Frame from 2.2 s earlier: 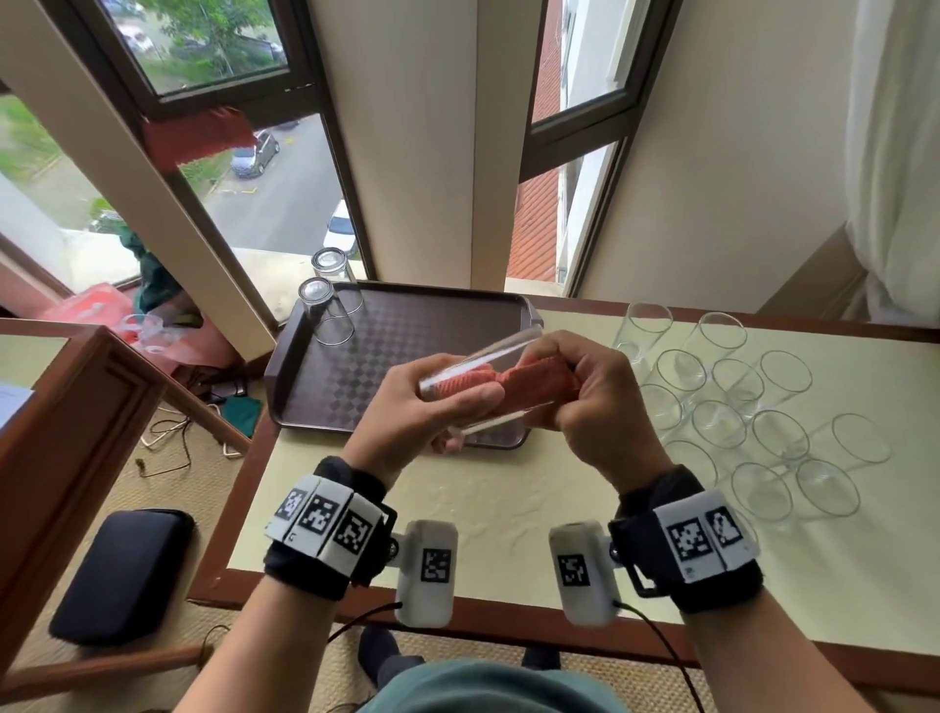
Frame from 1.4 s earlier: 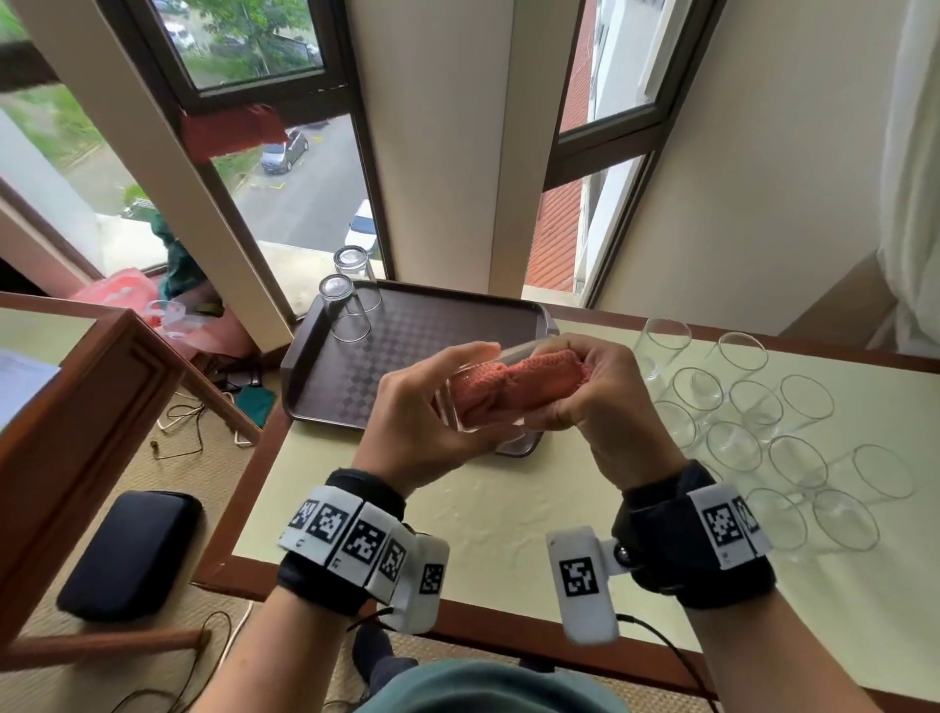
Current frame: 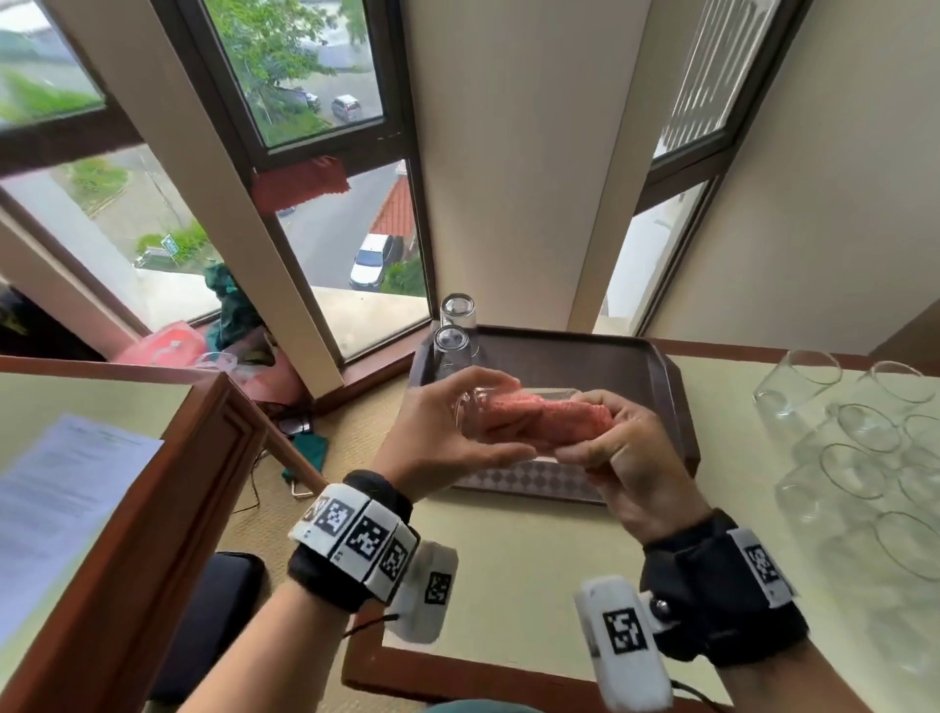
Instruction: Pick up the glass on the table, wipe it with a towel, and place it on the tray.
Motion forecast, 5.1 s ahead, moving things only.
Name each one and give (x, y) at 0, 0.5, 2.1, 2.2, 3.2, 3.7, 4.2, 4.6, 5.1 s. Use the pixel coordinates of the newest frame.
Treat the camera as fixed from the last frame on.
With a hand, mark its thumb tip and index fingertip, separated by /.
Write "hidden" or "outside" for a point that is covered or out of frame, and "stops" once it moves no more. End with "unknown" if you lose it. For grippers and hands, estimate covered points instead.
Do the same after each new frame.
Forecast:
clear drinking glass: (517, 418) hidden (447, 393) stops
clear drinking glass: (830, 479) (830, 479) (830, 479) (830, 479) (842, 428) (851, 393) (763, 401) (785, 403) (829, 405)
red towel: (546, 420) hidden hidden hidden hidden (896, 364) (834, 382) (825, 410) (883, 415)

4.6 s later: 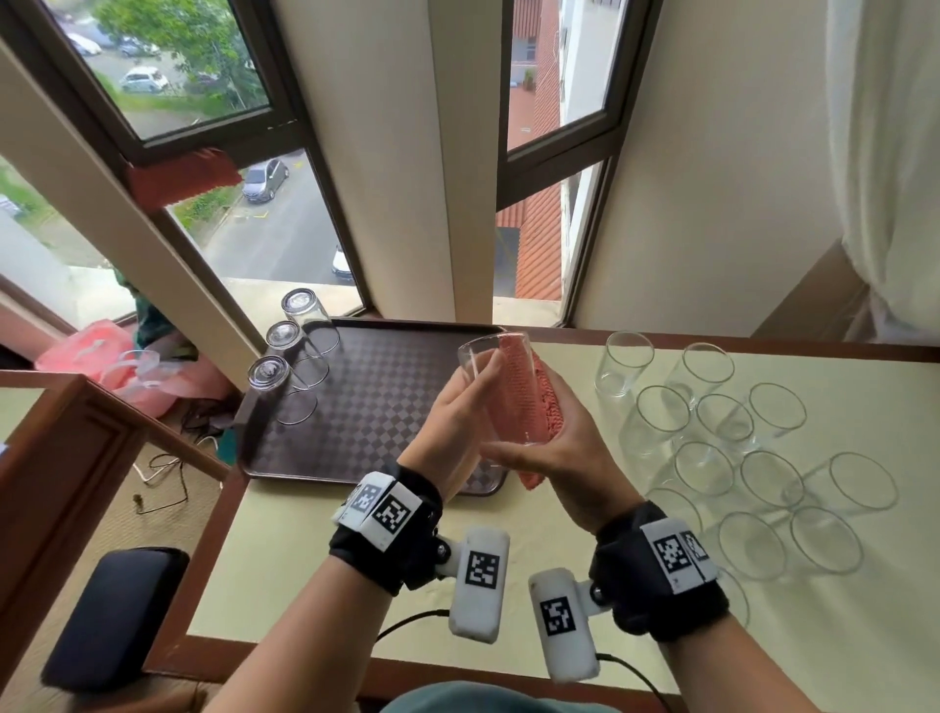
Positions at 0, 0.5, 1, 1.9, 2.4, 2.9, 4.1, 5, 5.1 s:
clear drinking glass: (504, 394) (539, 394) (545, 390) (550, 378) (539, 380) (542, 374) (539, 371) stops
red towel: (527, 400) (562, 404) (567, 403) (577, 369) (569, 370) (572, 367) (564, 380) (559, 358) (559, 360)
left hand: (503, 356)/(522, 358) (564, 371)/(553, 352) (573, 361)/(536, 331) (565, 361)/(585, 327) (564, 360)/(515, 323) (543, 369)/(516, 320) (551, 355)/(522, 322) (558, 347)/(497, 310) (563, 344)/(495, 306)
right hand: (478, 453)/(504, 363) (514, 445)/(534, 360) (520, 439)/(534, 363) (520, 426)/(552, 332) (511, 429)/(556, 324) (514, 425)/(560, 322) (509, 430)/(531, 331) (493, 425)/(545, 306) (495, 424)/(543, 306)

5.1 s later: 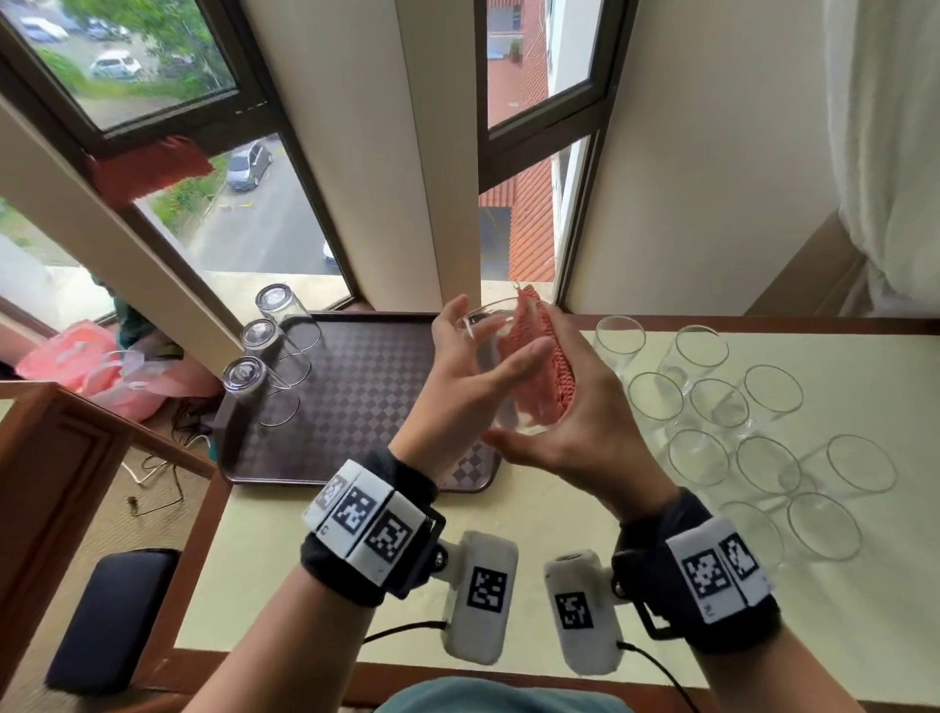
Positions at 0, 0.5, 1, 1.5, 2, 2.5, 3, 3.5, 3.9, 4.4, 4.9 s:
clear drinking glass: (517, 368) (507, 367) (511, 369) (505, 363) (497, 373) (493, 377) (500, 377) (524, 395) (548, 374) (531, 374) (484, 360)
red towel: (540, 359) (536, 355) (532, 372) (528, 369) (524, 385) (512, 399) (509, 386) (549, 424) (595, 387) (578, 346) (564, 343)
left hand: (543, 342)/(473, 299) (532, 357)/(479, 302) (537, 357)/(492, 311) (523, 349)/(493, 312) (515, 341)/(500, 315) (487, 327)/(508, 321) (472, 332)/(502, 328) (535, 351)/(540, 361) (539, 416)/(503, 336) (539, 408)/(505, 334) (496, 390)/(461, 320)
right hand: (473, 431)/(522, 300) (466, 434)/(514, 301) (463, 429)/(502, 324) (466, 426)/(501, 320) (468, 423)/(486, 331) (484, 415)/(473, 347) (464, 418)/(479, 333) (515, 439)/(506, 381) (574, 424)/(568, 353) (568, 401)/(566, 315) (568, 425)/(544, 314)

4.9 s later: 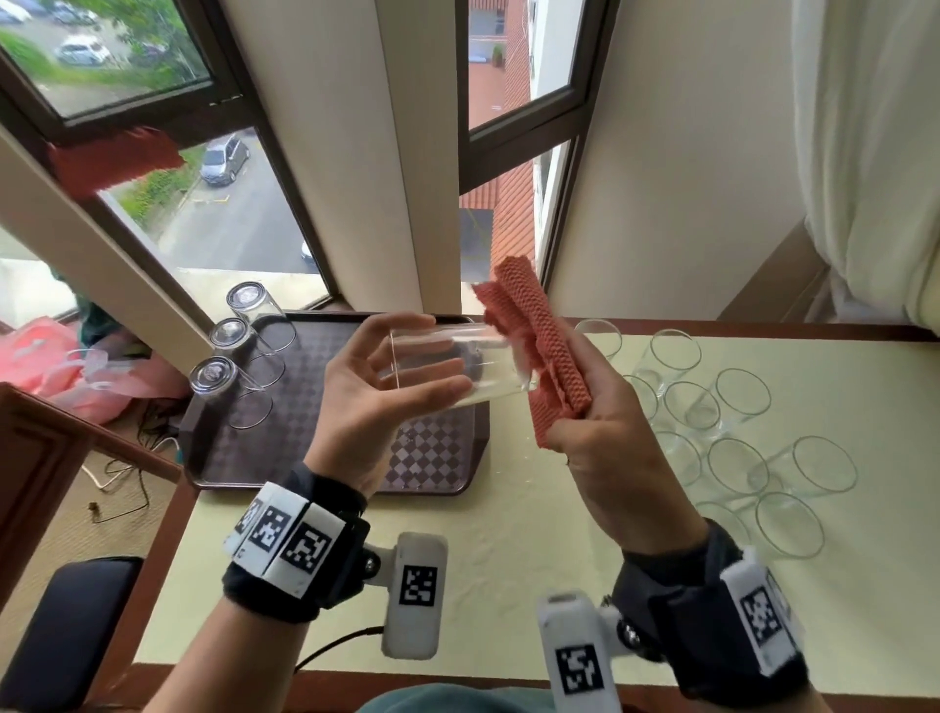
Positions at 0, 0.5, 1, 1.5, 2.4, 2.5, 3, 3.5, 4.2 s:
clear drinking glass: (460, 363) (460, 340) (476, 353) (468, 367) (530, 369) (519, 378) (500, 369) (473, 393) (421, 349)
red towel: (540, 347) (550, 338) (548, 353) (524, 334) (570, 347) (565, 356) (551, 380) (536, 390) (506, 364)
left hand: (471, 394)/(438, 322) (469, 381)/(431, 298) (480, 393)/(443, 309) (474, 405)/(445, 321) (572, 415)/(535, 339) (567, 394)/(534, 339) (516, 363)/(512, 335) (477, 408)/(456, 352) (443, 348)/(415, 327)
right hand: (544, 429)/(521, 318) (538, 418)/(510, 332) (543, 427)/(516, 346) (535, 416)/(522, 315) (573, 344)/(546, 333) (622, 322)/(544, 335) (520, 415)/(514, 365) (519, 397)/(504, 367) (516, 408)/(479, 342)

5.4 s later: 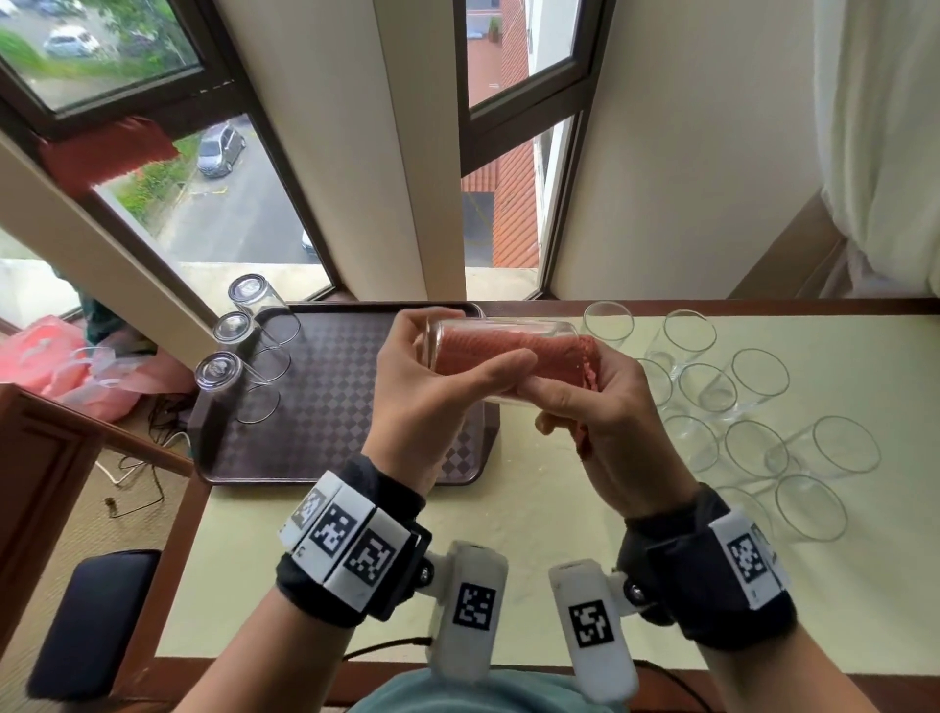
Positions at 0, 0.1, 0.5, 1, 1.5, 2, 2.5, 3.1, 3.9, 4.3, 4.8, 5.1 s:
clear drinking glass: (502, 360) (507, 359) (494, 351) (487, 367) (490, 372) (484, 380) (470, 379) (482, 385) (463, 386) (476, 381) stops
red towel: (526, 362) (527, 358) (519, 360) (513, 374) (518, 371) (509, 380) (498, 381) (493, 388) (496, 389) (505, 381) (497, 372) (485, 376)
left hand: (531, 371)/(469, 319) (529, 380)/(470, 317) (507, 380)/(473, 323) (493, 399)/(486, 349) (504, 404)/(488, 346) (492, 408)/(477, 353) (476, 408)/(453, 332) (480, 428)/(459, 348) (467, 413)/(461, 378) (479, 426)/(466, 360) (487, 415)/(467, 368) (481, 428)/(446, 345)
right hand: (533, 383)/(524, 354) (543, 381)/(527, 351) (530, 403)/(526, 350) (516, 417)/(519, 358) (522, 411)/(529, 355) (508, 424)/(513, 367) (494, 422)/(505, 365) (503, 421)/(502, 367) (501, 415)/(506, 379) (511, 417)/(524, 369) (492, 404)/(506, 352) (475, 408)/(491, 354)

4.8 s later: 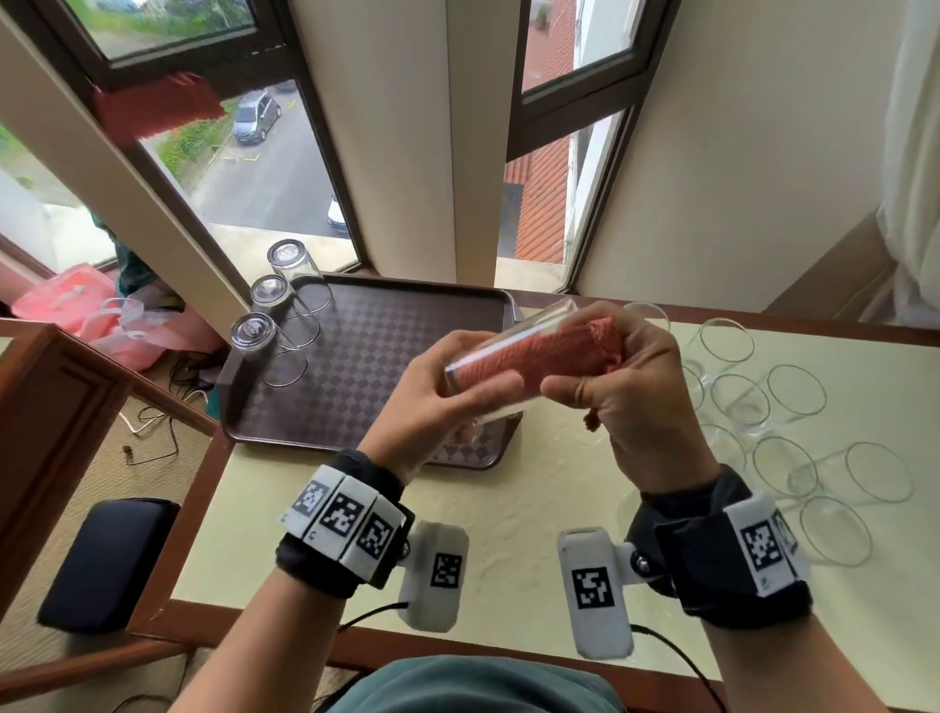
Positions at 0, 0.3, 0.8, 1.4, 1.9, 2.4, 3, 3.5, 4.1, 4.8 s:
clear drinking glass: (514, 360) (516, 359) (517, 375) (508, 371) (512, 366) (508, 371) (514, 388) (506, 409) (504, 439) (372, 430)
red towel: (543, 357) (532, 359) (531, 374) (535, 378) (539, 374) (534, 375) (532, 389) (525, 412) (543, 446) (389, 436)
left hand: (530, 398)/(509, 351) (524, 410)/(492, 325) (519, 429)/(494, 341) (514, 417)/(496, 349) (519, 421)/(500, 349) (515, 397)/(498, 348) (522, 441)/(499, 343) (511, 468)/(472, 352) (510, 447)/(492, 410) (381, 485)/(357, 387)
right hand: (533, 388)/(555, 338) (520, 390)/(538, 338) (526, 389)/(539, 353) (539, 421)/(545, 363) (567, 422)/(553, 375) (534, 422)/(540, 367) (532, 405)/(538, 369) (523, 451)/(533, 391) (543, 483)/(559, 443) (405, 445)/(394, 413)

